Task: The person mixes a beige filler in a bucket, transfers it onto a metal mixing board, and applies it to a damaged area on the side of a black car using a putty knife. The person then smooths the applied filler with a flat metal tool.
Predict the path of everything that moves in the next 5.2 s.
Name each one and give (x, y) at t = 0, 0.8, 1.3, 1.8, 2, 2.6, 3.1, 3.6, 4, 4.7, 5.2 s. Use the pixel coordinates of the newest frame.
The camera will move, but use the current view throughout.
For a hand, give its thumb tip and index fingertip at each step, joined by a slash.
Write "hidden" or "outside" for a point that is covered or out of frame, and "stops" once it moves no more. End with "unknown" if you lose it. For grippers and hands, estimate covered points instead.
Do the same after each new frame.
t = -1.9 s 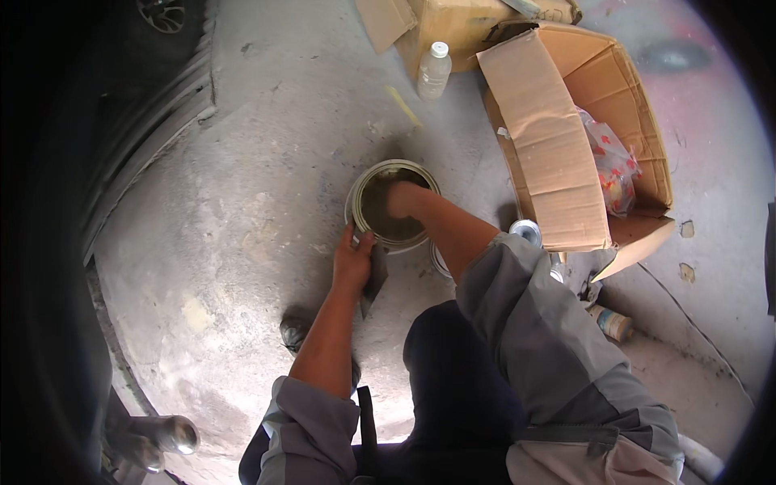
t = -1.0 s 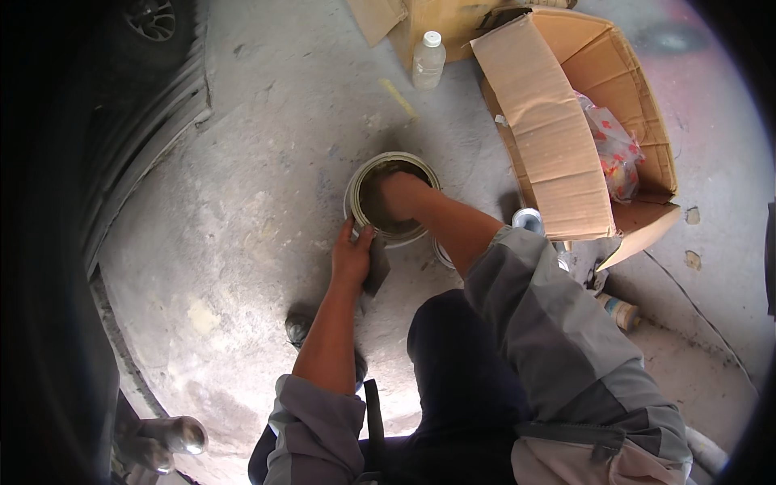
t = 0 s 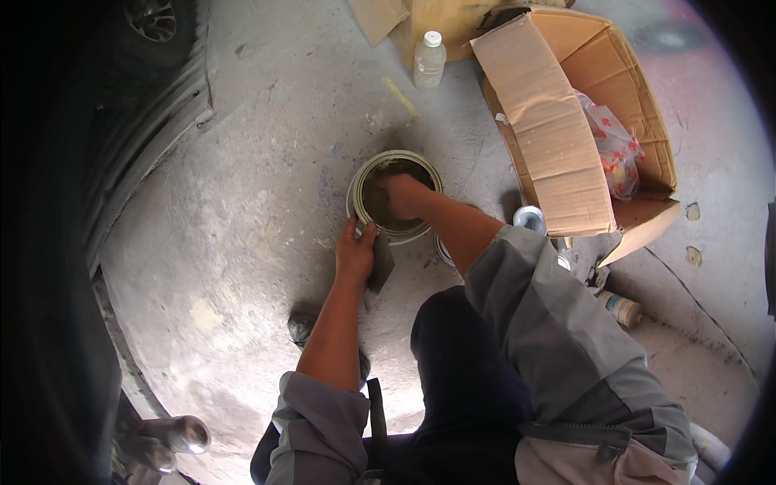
metal mixing plate: (381, 263) (375, 263) (370, 262) (367, 259) (361, 264) (390, 275) (428, 367) (422, 378) (421, 343) (437, 292) (438, 264)
flat metal scraper: hidden hidden hidden (399, 195) (425, 190) (572, 201) (571, 446) (545, 355) (524, 278) (542, 135) (512, 267)
left hand: (369, 225)/(359, 212) (369, 225)/(357, 213) (364, 225)/(355, 215) (362, 222)/(350, 214) (355, 224)/(345, 227) (370, 260)/(379, 227) (395, 362)/(414, 305) (395, 373)/(421, 298) (401, 340)/(415, 261) (382, 338)/(355, 210) (431, 371)/(397, 256)
right hand: (389, 203)/(378, 190) (378, 189)/(373, 182) (385, 197)/(368, 190) (422, 190)/(396, 179) (450, 197)/(428, 174) (590, 234)/(615, 201) (609, 405)/(641, 430) (589, 342)/(596, 403) (574, 291)/(584, 334) (577, 209)/(588, 170) (549, 263)/(560, 194)

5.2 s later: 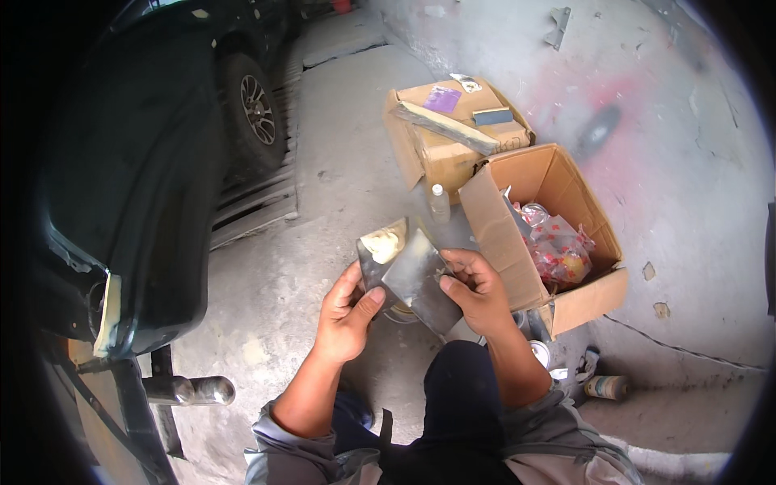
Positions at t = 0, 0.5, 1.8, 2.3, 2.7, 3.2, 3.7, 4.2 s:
metal mixing plate: (381, 257) (393, 249) (381, 283) (379, 270) (365, 263) (411, 296) (397, 291) (376, 263)
flat metal scraper: (423, 283) (426, 269) (457, 274) (434, 288) (440, 302) (435, 265) (441, 292) (430, 297)
left hand: (378, 293)/(373, 255) (371, 286)/(378, 252) (366, 291)/(369, 259) (372, 279)/(362, 256) (357, 277)/(341, 252) (394, 296)/(395, 275) (383, 292)/(386, 269) (376, 293)/(368, 255)
right hand: (442, 283)/(442, 254) (442, 260)/(438, 229) (470, 287)/(455, 263) (438, 312)/(442, 278) (443, 306)/(428, 283) (442, 263)/(445, 230) (443, 288)/(444, 254) (443, 298)/(446, 260)

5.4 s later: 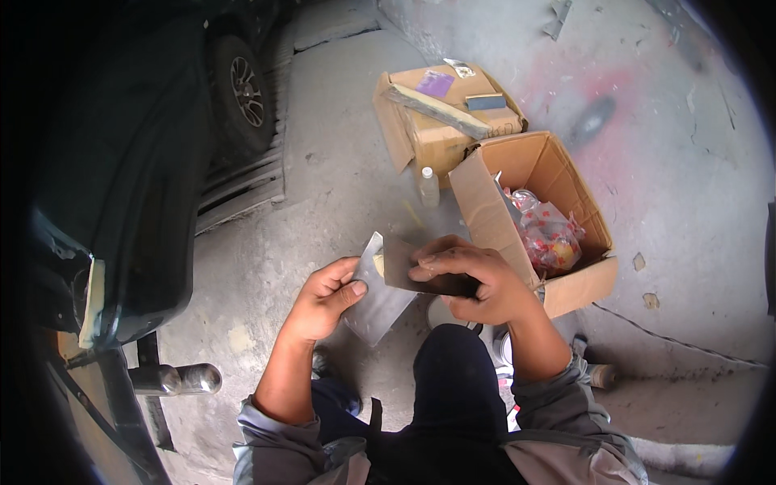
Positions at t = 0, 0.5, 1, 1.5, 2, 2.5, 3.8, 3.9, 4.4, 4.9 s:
metal mixing plate: (378, 295) (364, 254) (368, 246) (336, 237) (411, 277) (388, 262) (370, 273) (362, 286) (378, 288) (327, 264)
flat metal scraper: (422, 268) (440, 244) (420, 266) (433, 250) (459, 274) (430, 284) (430, 245) (406, 266) (430, 260) (454, 289)
left hand: (362, 289)/(374, 265) (352, 260)/(354, 242) (360, 259)/(356, 238) (327, 245)/(326, 228) (393, 274)/(403, 259) (368, 264)/(374, 249) (352, 278)/(363, 254) (350, 281)/(363, 257) (361, 289)/(371, 267) (315, 272)/(314, 244)
right hand: (449, 298)/(422, 265) (464, 268)/(457, 214) (429, 286)/(420, 235) (442, 268)/(450, 220) (451, 258)/(412, 234) (436, 270)/(427, 248) (444, 273)/(429, 237) (442, 290)/(414, 259) (451, 284)/(420, 257) (478, 292)/(457, 272)

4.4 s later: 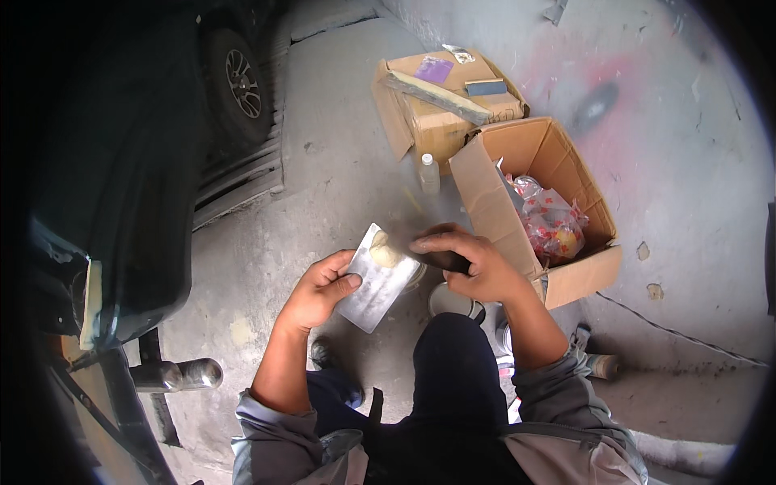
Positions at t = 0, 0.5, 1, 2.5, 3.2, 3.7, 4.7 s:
metal mixing plate: (377, 278) (325, 254) (322, 277) (398, 318) (400, 323) (399, 323) (381, 283)
flat metal scraper: (430, 249) (456, 277) (446, 260) hidden hidden hidden (423, 248)
left hand: (360, 279)/(371, 257) (313, 262)/(312, 234) (315, 286)/(316, 264) (379, 317)/(388, 310) (381, 320)/(392, 315) (382, 322)/(393, 316) (369, 289)/(376, 273)
right hand: (452, 274)/(421, 246) (480, 281)/(459, 261) (464, 268)/(452, 252) (396, 267)/(392, 264) (397, 276)/(393, 277) (399, 277)/(399, 278) (446, 259)/(434, 248)

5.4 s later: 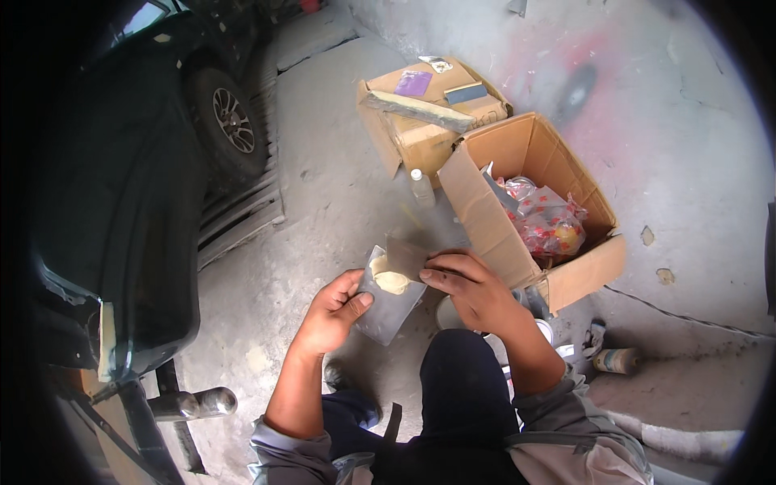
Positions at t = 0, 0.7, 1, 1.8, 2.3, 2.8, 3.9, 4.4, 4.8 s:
metal mixing plate: (387, 296) (355, 260) (375, 254) (369, 310) (381, 295) (382, 284) (350, 268) (406, 305) (347, 292)
flat metal scraper: (415, 261) (450, 268) (415, 282) (416, 293) (439, 278) (431, 286) (432, 279) (430, 289) (358, 261)
left hand: (370, 298)/(376, 273) (346, 276)/(340, 247) (367, 292)/(362, 260) (361, 308)/(371, 280) (357, 299)/(364, 272) (365, 286)/(370, 262) (343, 279)/(336, 256) (390, 310)/(396, 286) (334, 296)/(336, 273)
right hand: (445, 289)/(423, 275) (469, 275)/(469, 246) (435, 286)/(434, 255) (460, 314)/(422, 305) (458, 290)/(428, 263) (437, 289)/(429, 247) (447, 299)/(454, 260) (465, 319)/(473, 289) (488, 340)/(492, 329)

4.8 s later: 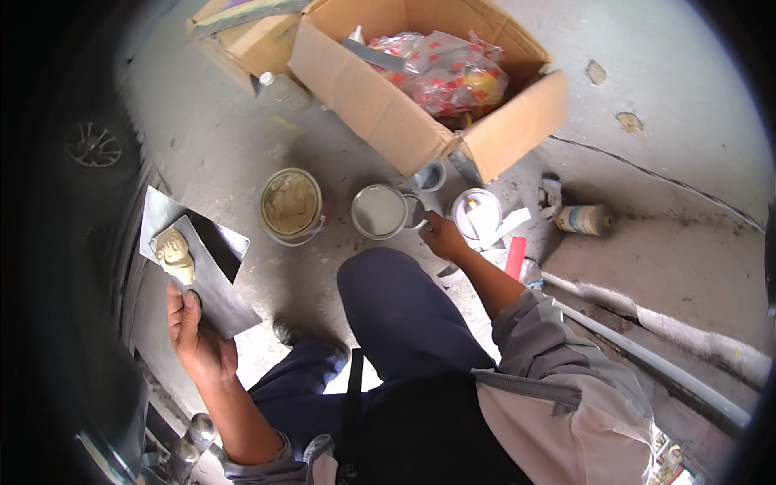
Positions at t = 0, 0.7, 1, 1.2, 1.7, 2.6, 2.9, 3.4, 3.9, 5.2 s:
metal mixing plate: (204, 279) (195, 326) (193, 327) (196, 331) (200, 333) (203, 313) (209, 298) (223, 292) (294, 220) (310, 214)
flat metal scraper: (198, 235) (184, 288) (177, 291) (176, 296) (176, 297) (194, 274) (201, 254) (213, 250) (274, 182) (295, 180)
large can of beige filler: (292, 206) (292, 206) (292, 206) (292, 206) (294, 201) (345, 170) stops
round white can lid: (380, 211) (367, 216) (294, 181) (279, 202) (286, 197) (348, 156) stops
white hardener tube with yellow tip: (477, 219) (477, 219) (477, 219) (477, 219) (477, 219) (477, 219) (478, 215) (477, 231) (437, 229) (367, 209)
left hand: (189, 297)/(184, 264) (188, 342)/(177, 316) (185, 344)/(174, 319) (187, 348)/(176, 323) (190, 353)/(180, 324) (188, 328)/(182, 300) (190, 315)/(186, 285) (208, 306)/(203, 276) (279, 226)/(281, 207) (296, 219)/(295, 205)
right hand: (422, 231)/(422, 215) (390, 224)/(390, 200) (322, 226)/(302, 214) (307, 234)/(292, 227) (279, 235)/(261, 226) (459, 243)/(455, 225) (474, 233)/(475, 212) (481, 231)/(490, 209) (437, 234)/(444, 202) (374, 211)/(377, 172)

